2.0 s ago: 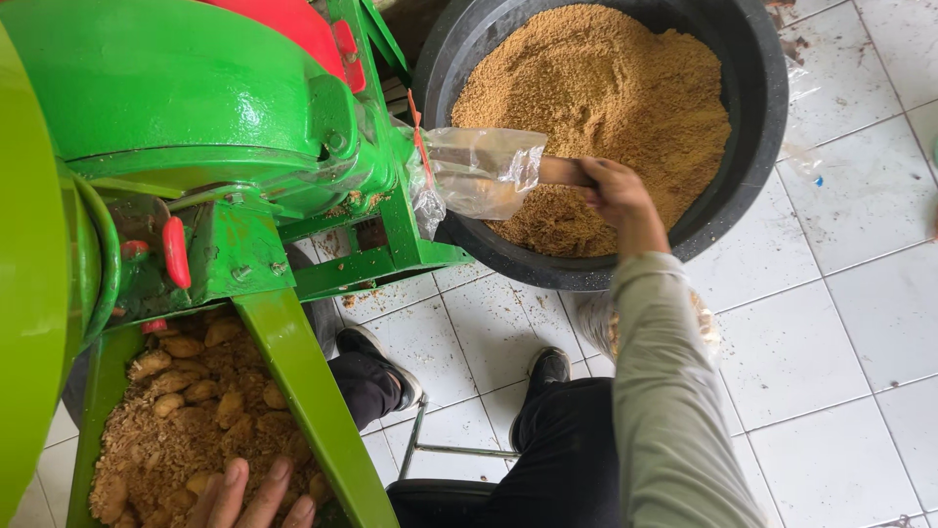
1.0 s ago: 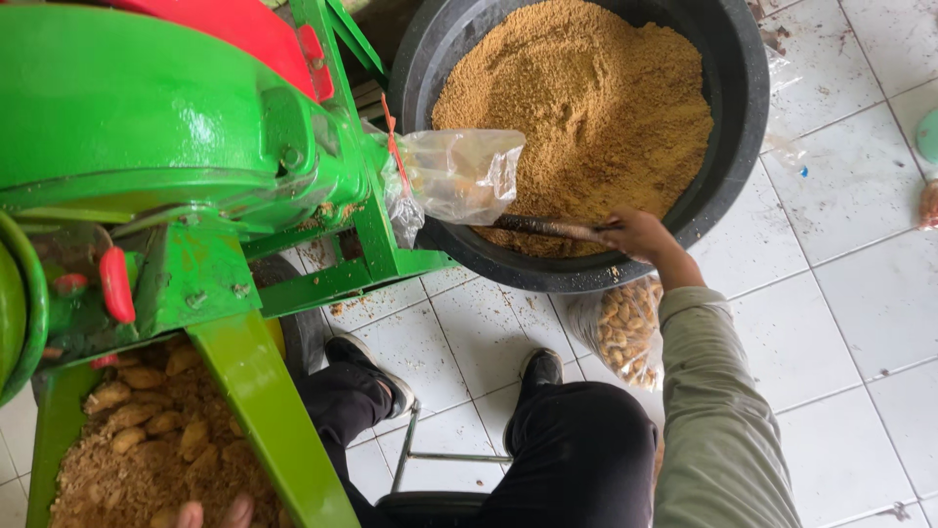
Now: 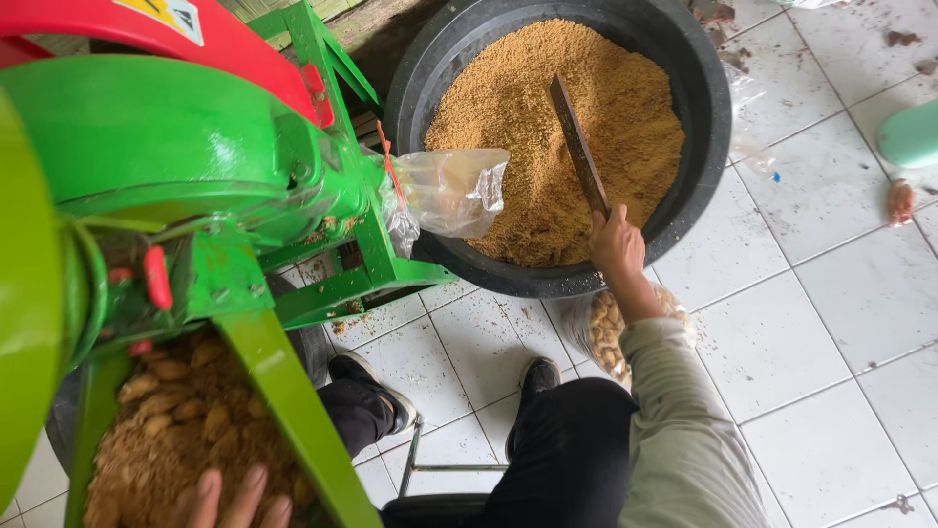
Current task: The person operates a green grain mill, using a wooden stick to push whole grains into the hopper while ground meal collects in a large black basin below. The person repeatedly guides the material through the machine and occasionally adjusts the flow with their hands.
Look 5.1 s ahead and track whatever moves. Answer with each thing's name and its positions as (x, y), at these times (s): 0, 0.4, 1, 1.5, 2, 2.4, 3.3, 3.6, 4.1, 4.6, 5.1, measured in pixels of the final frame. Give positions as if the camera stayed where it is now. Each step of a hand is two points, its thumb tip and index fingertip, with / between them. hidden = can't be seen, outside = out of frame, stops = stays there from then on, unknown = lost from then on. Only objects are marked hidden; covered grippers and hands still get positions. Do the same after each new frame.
flat wooden stick: (580, 154) (570, 236) (636, 245) outside outside outside outside outside (286, 447) (308, 393) outside
left hand: outside/(285, 484) outside/(303, 455) outside/(340, 425) (306, 472)/(277, 379) (304, 433)/(280, 367) (304, 429)/(288, 374) (306, 426)/(288, 367) (302, 428)/(284, 370) (300, 431)/(284, 374) (295, 428)/(282, 373) (293, 428)/(282, 373)
right hand: (592, 200)/(612, 208) (578, 276)/(601, 268) (728, 350)/(707, 314) outside outside outside outside outside (362, 502)/(369, 507) (365, 457)/(367, 420) outside

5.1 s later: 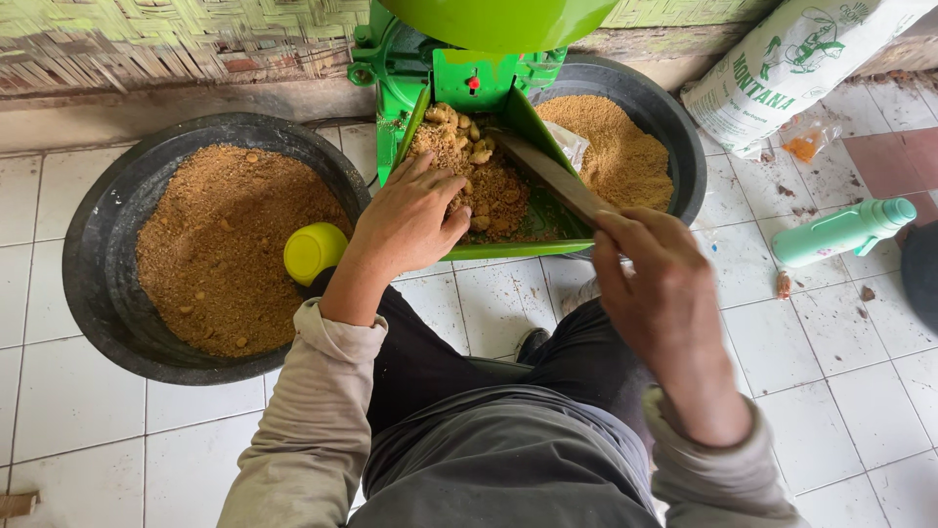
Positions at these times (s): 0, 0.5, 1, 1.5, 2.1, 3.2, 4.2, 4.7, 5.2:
flat wooden stick: (560, 180) (540, 180) (526, 168) (518, 162) (568, 191) (628, 229) (562, 186) (534, 171) (524, 164)
right hand: (599, 237)/(603, 216) (569, 238)/(568, 221) (553, 225)/(548, 204) (534, 216)/(533, 195) (606, 240)/(601, 218) (716, 283)/(711, 252) (594, 236)/(591, 213) (561, 227)/(558, 206) (544, 215)/(540, 196)

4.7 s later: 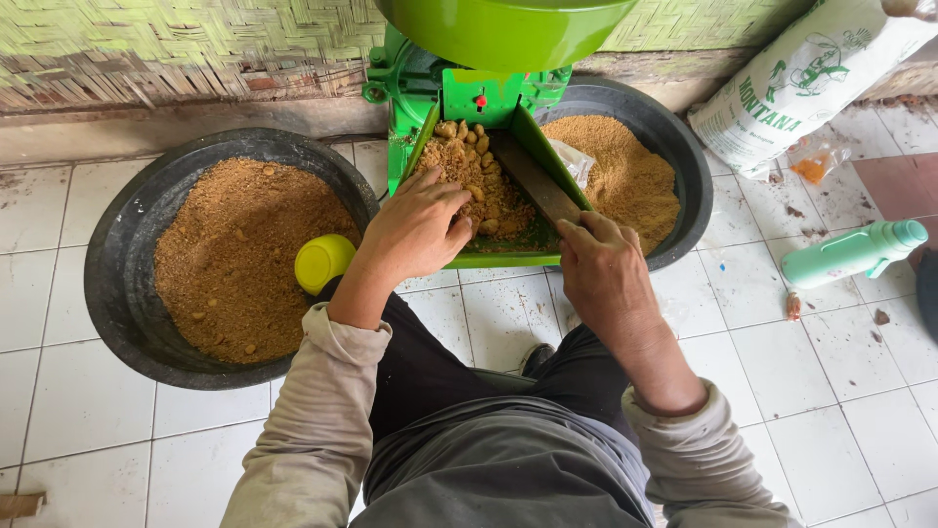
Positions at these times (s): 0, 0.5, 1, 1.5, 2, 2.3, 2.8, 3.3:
flat wooden stick: (538, 185) (529, 179) (562, 177) (571, 205) (577, 212) (559, 197) (560, 205) (536, 189)
right hand: (564, 240)/(562, 219) (548, 228)/(545, 209) (613, 240)/(617, 221) (632, 260)/(631, 239) (623, 276)/(620, 255) (598, 254)/(598, 231) (590, 259)/(591, 237) (569, 241)/(572, 224)

